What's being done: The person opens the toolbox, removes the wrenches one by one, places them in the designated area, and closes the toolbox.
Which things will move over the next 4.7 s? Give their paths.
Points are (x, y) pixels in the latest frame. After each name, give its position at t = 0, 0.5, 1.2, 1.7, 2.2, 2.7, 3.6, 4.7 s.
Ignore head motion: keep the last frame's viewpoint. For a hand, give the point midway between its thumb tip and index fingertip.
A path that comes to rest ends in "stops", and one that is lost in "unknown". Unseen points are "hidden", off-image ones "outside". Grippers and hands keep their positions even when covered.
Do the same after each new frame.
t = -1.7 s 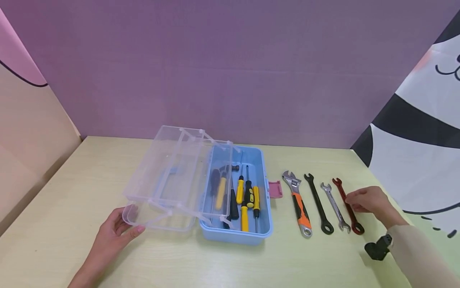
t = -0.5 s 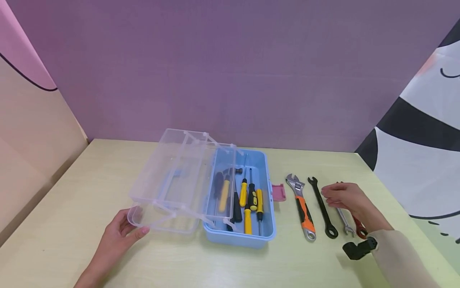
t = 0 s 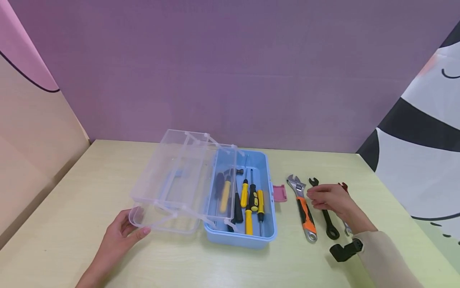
pink toolbox latch: (280, 194) (280, 194) (280, 193) (278, 187) (277, 187) (271, 186) stops
left hand: (158, 216) (158, 216) (157, 216) (157, 216) (157, 216) (158, 216) (157, 213) (153, 199)
right hand: (312, 192) (301, 194) (292, 193) (286, 186) (284, 183) (276, 186) stops

